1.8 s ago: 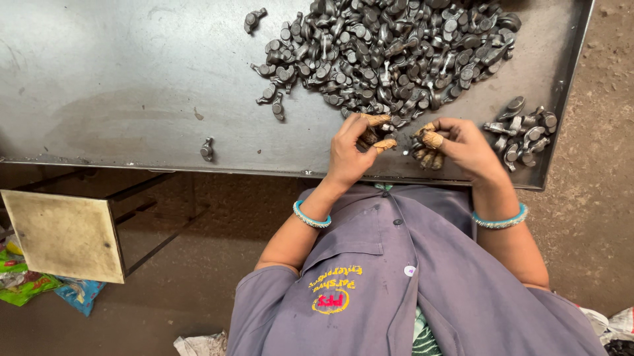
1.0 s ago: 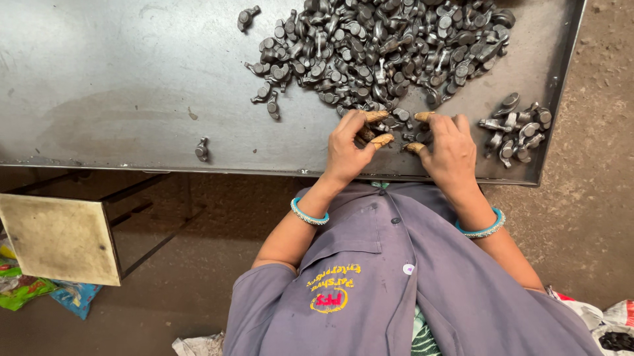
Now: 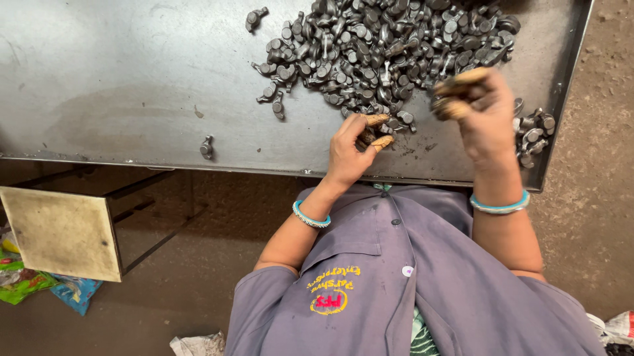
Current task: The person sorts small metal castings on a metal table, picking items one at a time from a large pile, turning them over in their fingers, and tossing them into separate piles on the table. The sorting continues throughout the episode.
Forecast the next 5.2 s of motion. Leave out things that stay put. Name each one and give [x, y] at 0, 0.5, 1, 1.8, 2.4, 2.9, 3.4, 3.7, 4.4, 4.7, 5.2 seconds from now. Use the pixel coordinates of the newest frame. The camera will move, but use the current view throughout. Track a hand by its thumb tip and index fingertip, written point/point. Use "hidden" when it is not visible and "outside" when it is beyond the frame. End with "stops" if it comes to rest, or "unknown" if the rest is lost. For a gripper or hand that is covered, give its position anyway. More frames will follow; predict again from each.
small metal casting: [406, 119] [422, 143] [422, 141] hidden hidden hidden hidden hidden hidden hidden hidden
small metal casting: hidden [437, 101] [437, 101] [438, 102] [442, 120] [422, 144] hidden hidden hidden hidden hidden
small metal casting: hidden hidden hidden hidden hidden [395, 124] [395, 126] [409, 126] hidden hidden hidden
small metal casting: hidden hidden hidden hidden hidden hidden hidden hidden hidden [395, 120] [417, 125]
left hand: [382, 140]/[381, 118] [380, 140]/[378, 117] [379, 140]/[379, 117] [378, 146]/[379, 117] [389, 137]/[385, 114] [391, 141]/[383, 117] [384, 141]/[376, 121] [390, 140]/[383, 118] [360, 128]/[358, 106] [371, 130]/[366, 116] [371, 139]/[373, 121]
right hand: [447, 102]/[459, 82] [420, 149]/[433, 128] [427, 149]/[436, 128] [428, 113]/[443, 95] [456, 118]/[456, 104] [423, 149]/[426, 135] [415, 130]/[414, 114] [422, 132]/[430, 119] [397, 129]/[411, 103] [399, 127]/[409, 110] [435, 123]/[424, 116]

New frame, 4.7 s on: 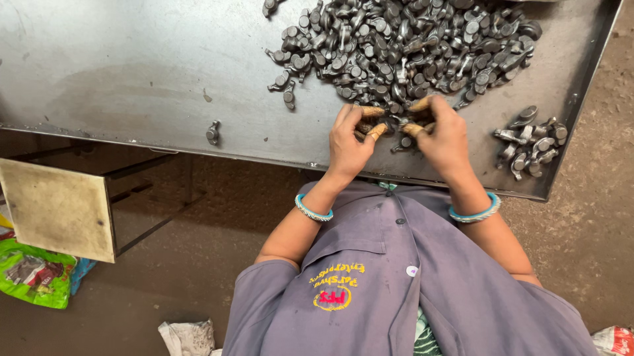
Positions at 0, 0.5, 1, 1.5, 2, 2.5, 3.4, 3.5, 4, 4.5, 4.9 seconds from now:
small metal casting: [404, 120] [426, 126] hidden hidden hidden hidden hidden hidden hidden hidden hidden
small metal casting: [403, 144] [403, 144] [403, 144] [423, 137] [428, 154] hidden hidden hidden hidden hidden hidden
small metal casting: hidden hidden [384, 128] [389, 129] [410, 136] [408, 141] hidden hidden hidden hidden hidden
left hand: [379, 128]/[376, 113] [378, 137]/[382, 119] [381, 138]/[384, 116] [384, 138]/[385, 120] [408, 145]/[402, 126] [382, 141]/[384, 124] [375, 121]/[375, 101] [375, 121]/[373, 102] [371, 131]/[375, 121] [375, 143]/[376, 128] [373, 141]/[377, 124]
right hand: [408, 127]/[418, 111] [445, 126]/[434, 118] [450, 115]/[470, 85] [424, 140]/[439, 124] [435, 154]/[435, 141] [412, 146]/[420, 128] [489, 62]/[503, 40] [426, 91]/[434, 62] [421, 118]/[400, 102] [441, 138]/[434, 120] [416, 129]/[420, 110]

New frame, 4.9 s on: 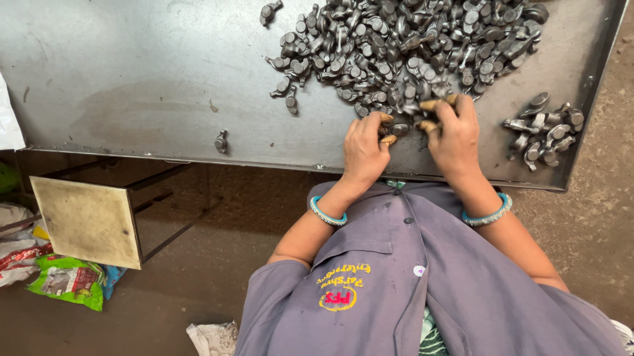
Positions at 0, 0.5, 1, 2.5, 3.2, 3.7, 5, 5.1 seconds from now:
small metal casting: [397, 129] [390, 129] [412, 142] hidden hidden hidden hidden hidden
small metal casting: hidden hidden hidden [424, 128] [459, 102] hidden hidden hidden
left hand: [380, 139]/[383, 122] [380, 138]/[377, 122] [385, 131]/[391, 111] [407, 120]/[417, 117] [398, 132]/[392, 123] [386, 131]/[388, 107] [380, 121]/[375, 101] [379, 121]/[374, 103]
right hand: [424, 124]/[426, 104] [403, 145]/[401, 129] [419, 149]/[424, 136] [435, 139]/[443, 117] [466, 102]/[474, 94] [422, 148]/[428, 128] [410, 125]/[418, 105] [406, 128]/[407, 114]

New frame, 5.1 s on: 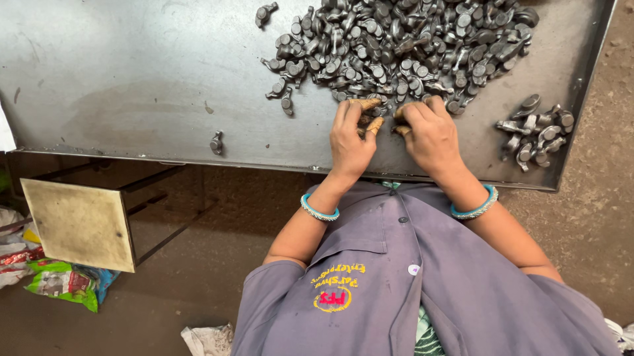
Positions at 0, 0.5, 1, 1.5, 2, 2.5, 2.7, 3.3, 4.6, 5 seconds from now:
small metal casting: [400, 121] [422, 129] [420, 143] hidden hidden hidden hidden hidden hidden hidden
small metal casting: hidden hidden [437, 89] [440, 91] [424, 129] [431, 135] hidden hidden hidden hidden
small metal casting: hidden hidden hidden hidden [449, 105] [449, 105] [449, 105] [415, 131] hidden hidden
left hand: [374, 122]/[369, 104] [409, 139]/[406, 123] [405, 136]/[402, 129] [402, 131]/[400, 122] [415, 138]/[417, 111] [413, 141]/[407, 125] [404, 132]/[399, 117] [393, 135]/[401, 109] [379, 129]/[363, 96] [395, 134]/[381, 106]
right hand: [401, 130]/[402, 115] [440, 130]/[442, 111] [424, 144]/[424, 131] [451, 100]/[453, 82] [443, 129]/[450, 116] [438, 130]/[445, 113] [459, 88]/[484, 64] [426, 134]/[436, 116] [436, 136]/[444, 114] [455, 120]/[461, 105]

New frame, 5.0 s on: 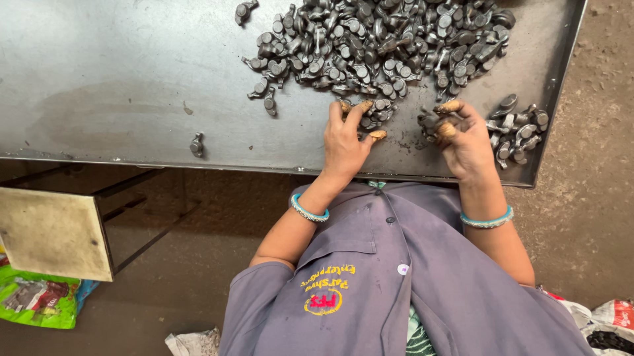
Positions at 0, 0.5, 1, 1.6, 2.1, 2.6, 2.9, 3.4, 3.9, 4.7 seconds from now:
small metal casting: [429, 122] [412, 146] hidden hidden hidden hidden hidden hidden hidden hidden
small metal casting: hidden hidden hidden hidden [394, 114] [428, 120] [601, 130] [612, 164] hidden hidden
small metal casting: hidden hidden hidden hidden hidden hidden hidden hidden [394, 134] [411, 138]
left hand: [379, 133]/[365, 106] [378, 134]/[371, 106] [362, 122]/[359, 100] [355, 120]/[347, 101] [362, 122]/[368, 99] [356, 127]/[371, 108] [347, 131]/[353, 114] [351, 123]/[350, 109] [353, 137]/[352, 105] [366, 135]/[365, 108]
right hand: [437, 119]/[443, 105] [419, 140]/[418, 130] [405, 129]/[400, 114] [395, 114]/[389, 108] [397, 123]/[398, 103] [426, 126]/[426, 108] [582, 138]/[604, 122] [623, 141]/outside [395, 148]/[397, 128] [426, 138]/[432, 125]

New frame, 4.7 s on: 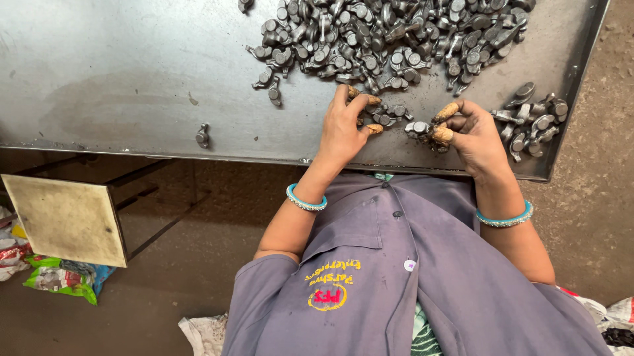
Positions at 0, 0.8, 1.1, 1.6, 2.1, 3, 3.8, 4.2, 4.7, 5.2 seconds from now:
small metal casting: [420, 130] [427, 125] [572, 129] outside hidden hidden hidden hidden hidden hidden
small metal casting: [376, 112] [376, 112] [351, 113] [338, 110] [354, 109] [418, 129] [430, 124] [418, 130] hidden hidden
small metal casting: hidden hidden hidden hidden hidden hidden hidden hidden [412, 127] [429, 119]
small metal casting: [399, 112] [399, 112] [399, 112] [399, 112] [399, 112] [399, 112] [399, 112] [399, 112] [404, 104] [411, 100]
left hand: [374, 127]/[373, 98] [368, 127]/[372, 100] [356, 124]/[354, 103] [333, 119]/[337, 100] [359, 118]/[354, 100] [399, 123]/[395, 98] [414, 130]/[414, 118] [406, 124]/[407, 117] [388, 118]/[386, 96] [413, 141]/[411, 111]
right hand: [436, 130]/[442, 116] [444, 130]/[452, 117] [582, 137]/[600, 133] outside unknown

